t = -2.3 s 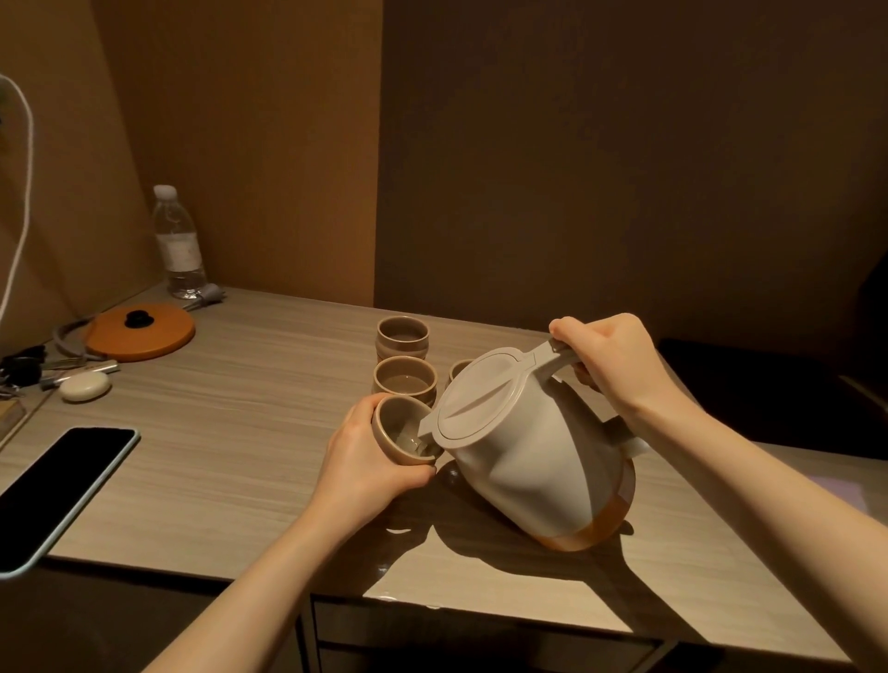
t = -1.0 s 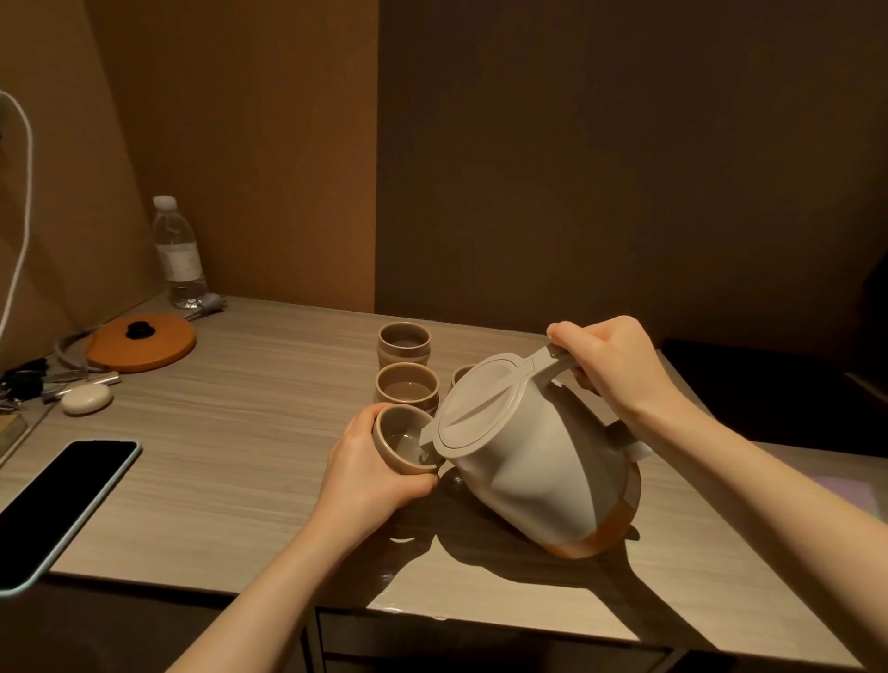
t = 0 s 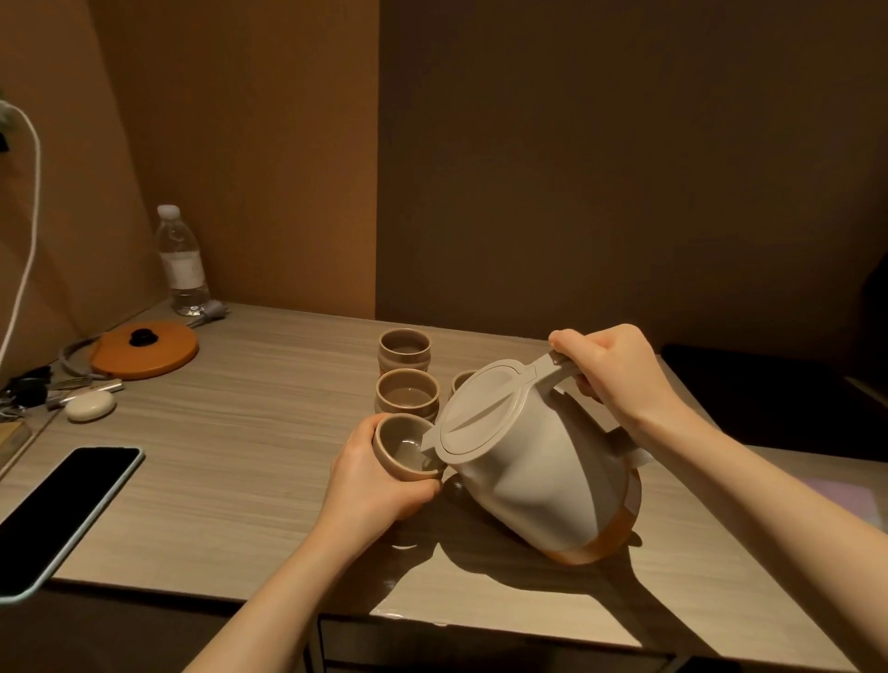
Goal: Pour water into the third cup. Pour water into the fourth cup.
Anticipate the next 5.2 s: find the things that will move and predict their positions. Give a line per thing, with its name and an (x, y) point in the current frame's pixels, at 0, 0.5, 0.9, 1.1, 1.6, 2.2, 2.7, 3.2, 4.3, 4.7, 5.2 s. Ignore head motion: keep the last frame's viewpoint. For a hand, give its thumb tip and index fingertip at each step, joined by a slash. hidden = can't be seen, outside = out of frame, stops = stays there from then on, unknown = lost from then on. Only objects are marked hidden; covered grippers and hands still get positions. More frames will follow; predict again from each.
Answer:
white kettle with orange base: (538, 461) (562, 463) (582, 469) (590, 471) (617, 435) (627, 398) (612, 393) (604, 395) (591, 409) (593, 406) (599, 405)
beige ceramic cup with orange base: (408, 455) (432, 457) (450, 457) (458, 454) (482, 392) (480, 321) (479, 347) (482, 357) stops
brownish ceramic cup with orange base: (405, 352) (405, 352) (405, 352) (405, 352) (405, 352) (405, 352) (405, 352) (405, 352) (411, 352) (409, 346) (423, 293)
left hand: (441, 489)/(406, 419) (467, 479)/(424, 412) (484, 475)/(441, 409) (493, 469)/(447, 405) (515, 403)/(473, 346) (507, 313)/(460, 286) (498, 353)/(465, 329) (501, 372)/(467, 340) (424, 368)/(387, 340) (428, 356)/(388, 327) (448, 294)/(401, 258)
right hand: (551, 337)/(573, 381) (615, 347)/(621, 390) (655, 362)/(666, 403) (672, 370)/(682, 412) (722, 345)/(720, 385) (725, 325)/(706, 355) (697, 329)/(687, 355) (689, 331)/(677, 359) (673, 335)/(671, 366) (678, 328)/(674, 361) (702, 313)/(696, 350)

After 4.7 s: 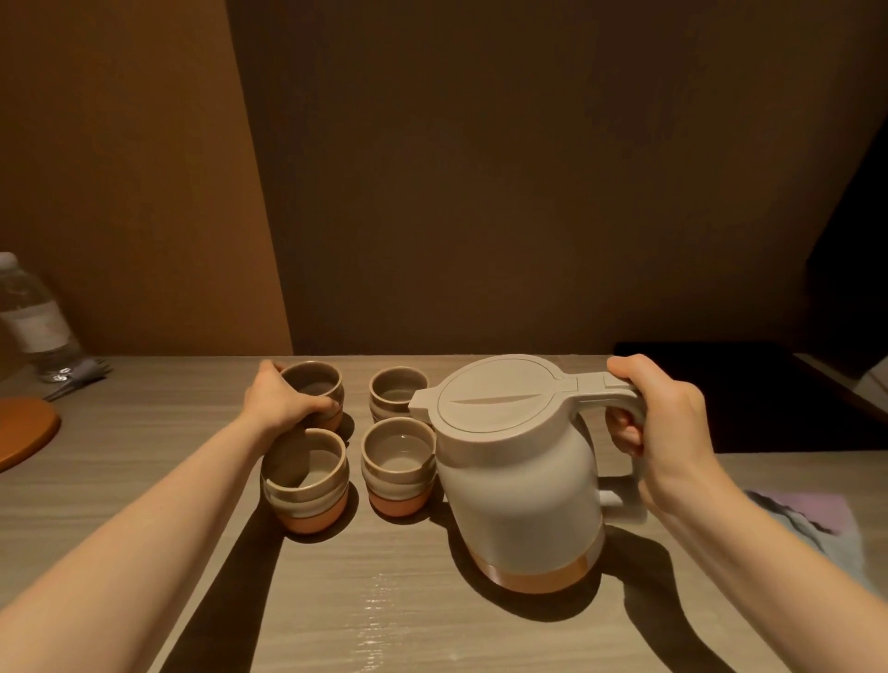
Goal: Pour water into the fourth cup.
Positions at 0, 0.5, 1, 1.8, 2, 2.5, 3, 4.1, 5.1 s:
white kettle with orange base: (516, 472) (516, 481) (529, 558) (527, 611) (524, 613) (502, 609) (481, 601) (459, 606) (451, 605)
brownish ceramic cup with orange base: (314, 395) (303, 340) (315, 443) (351, 592) (345, 600) (309, 579) (289, 588) (279, 593) (269, 604)
left hand: (339, 405)/(291, 372) (338, 336)/(279, 296) (363, 436)/(302, 371) (395, 623)/(341, 513) (394, 630)/(340, 518) (363, 614)/(319, 491) (341, 626)/(303, 514) (324, 639)/(290, 509) (318, 647)/(284, 523)
right hand: (610, 358)/(607, 408) (631, 345)/(628, 400) (660, 387)/(660, 463) (621, 445)/(634, 512) (612, 439)/(624, 511) (573, 426)/(585, 501) (526, 415)/(540, 481) (477, 409)/(512, 480) (453, 412)/(488, 479)

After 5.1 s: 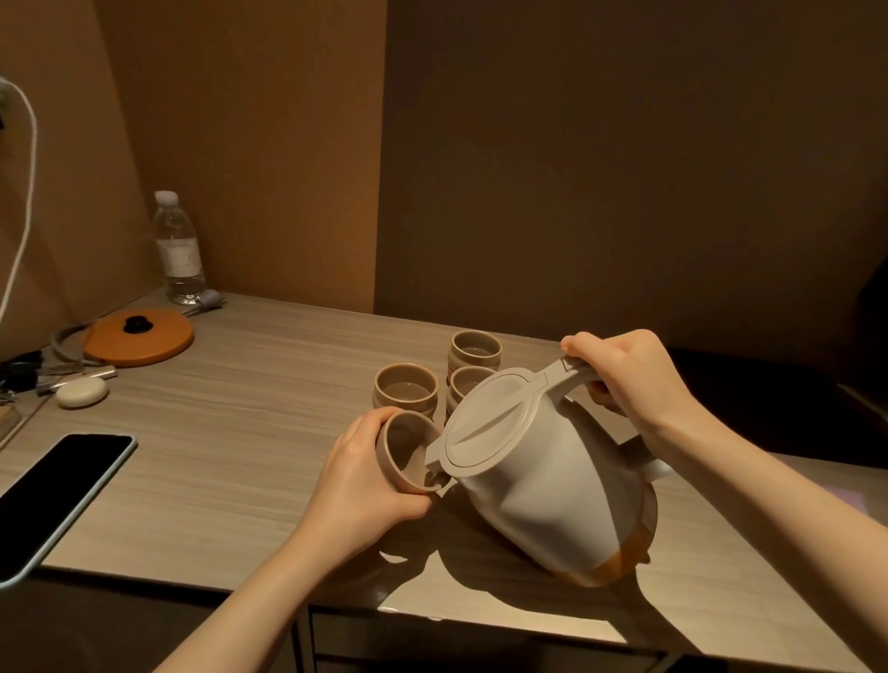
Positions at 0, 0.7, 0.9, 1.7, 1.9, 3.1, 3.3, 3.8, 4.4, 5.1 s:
left hand: (432, 501)/(411, 413) (434, 506)/(411, 417) (433, 506)/(409, 419) (432, 507)/(411, 420) (431, 509)/(410, 423) (429, 509)/(407, 427) (429, 510)/(405, 426) stops
right hand: (563, 341)/(585, 391) (560, 339)/(576, 389) (559, 340)/(575, 391) (546, 338)/(566, 389) (543, 338)/(562, 390) (530, 337)/(552, 391) (528, 336)/(549, 391) (528, 337)/(540, 388) (525, 336)/(532, 386) (520, 336)/(522, 381)

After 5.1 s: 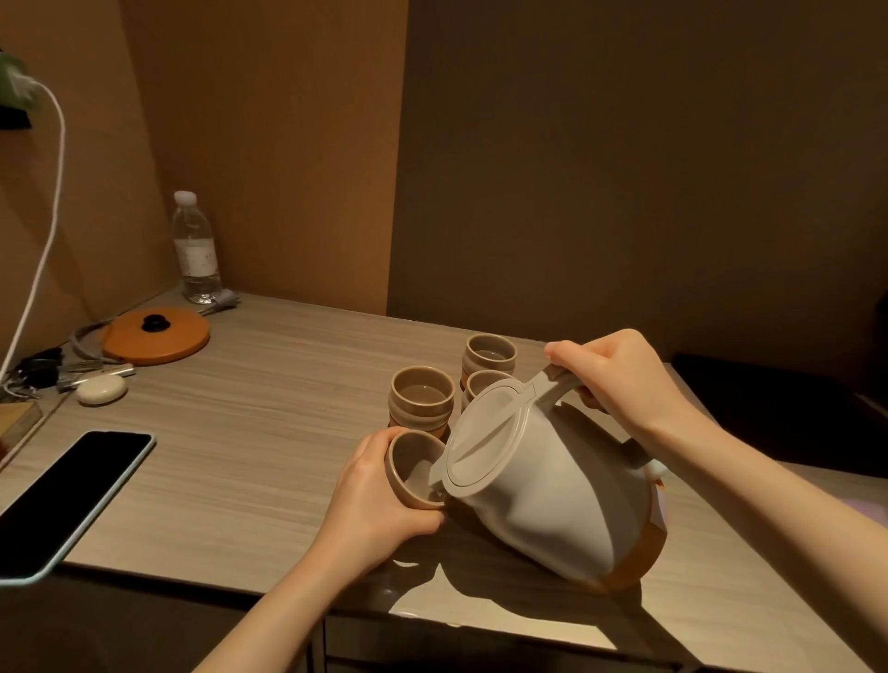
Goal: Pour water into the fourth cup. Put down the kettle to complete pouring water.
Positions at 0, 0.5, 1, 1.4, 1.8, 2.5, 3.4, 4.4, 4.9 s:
white kettle with orange base: (554, 483) (554, 483) (558, 483) (576, 483) (597, 487) (638, 481) (636, 360) (599, 381) (610, 383)
brownish ceramic cup with orange base: (418, 475) (418, 476) (422, 475) (436, 470) (455, 471) (498, 446) (482, 299) (425, 348) (425, 348)
left hand: (445, 519)/(420, 434) (445, 519)/(420, 434) (453, 517)/(423, 431) (471, 508)/(437, 429) (488, 501)/(453, 427) (530, 466)/(486, 395) (507, 298)/(467, 264) (443, 363)/(405, 335) (446, 328)/(398, 301)
right hand: (545, 342)/(545, 387) (546, 346)/(548, 389) (560, 346)/(580, 399) (600, 347)/(621, 403) (649, 359)/(656, 413) (743, 379)/(760, 430) (751, 282)/(744, 312) (694, 314)/(684, 344) (711, 315)/(703, 346)

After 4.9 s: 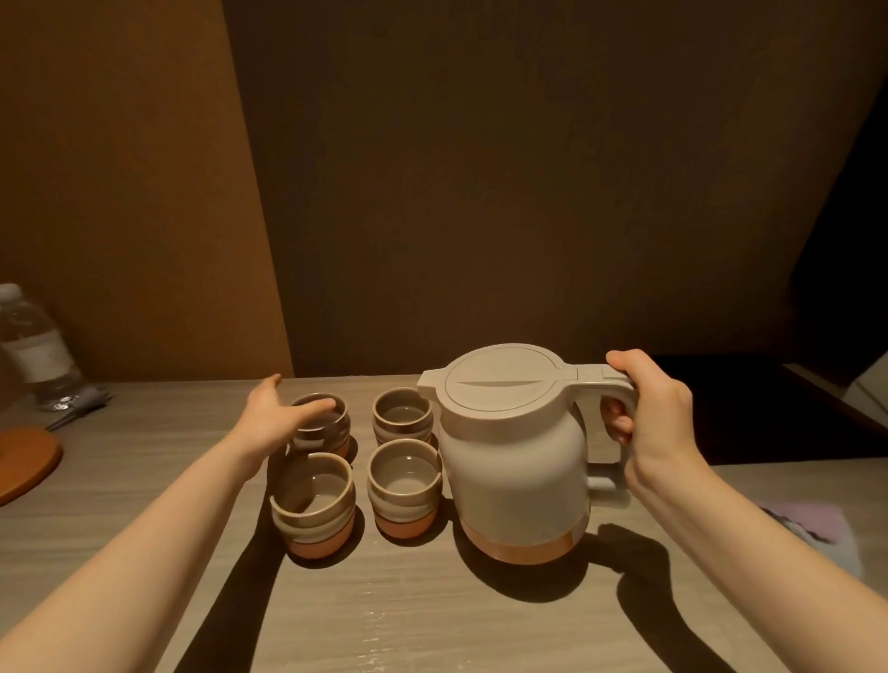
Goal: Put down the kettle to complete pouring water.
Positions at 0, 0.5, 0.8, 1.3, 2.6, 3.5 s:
white kettle with orange base: (513, 452) (552, 464) (576, 469) (563, 444) (519, 440) (517, 444)
left hand: (336, 400)/(282, 374) (413, 321)/(386, 319) (480, 364)/(485, 395) (549, 357)/(500, 358) (508, 387)/(458, 387) (505, 392)/(460, 391)
right hand: (610, 352)/(606, 393) (679, 346)/(671, 391) (713, 353)/(706, 398) (679, 349)/(673, 384) (598, 376)/(594, 396) (627, 375)/(597, 394)

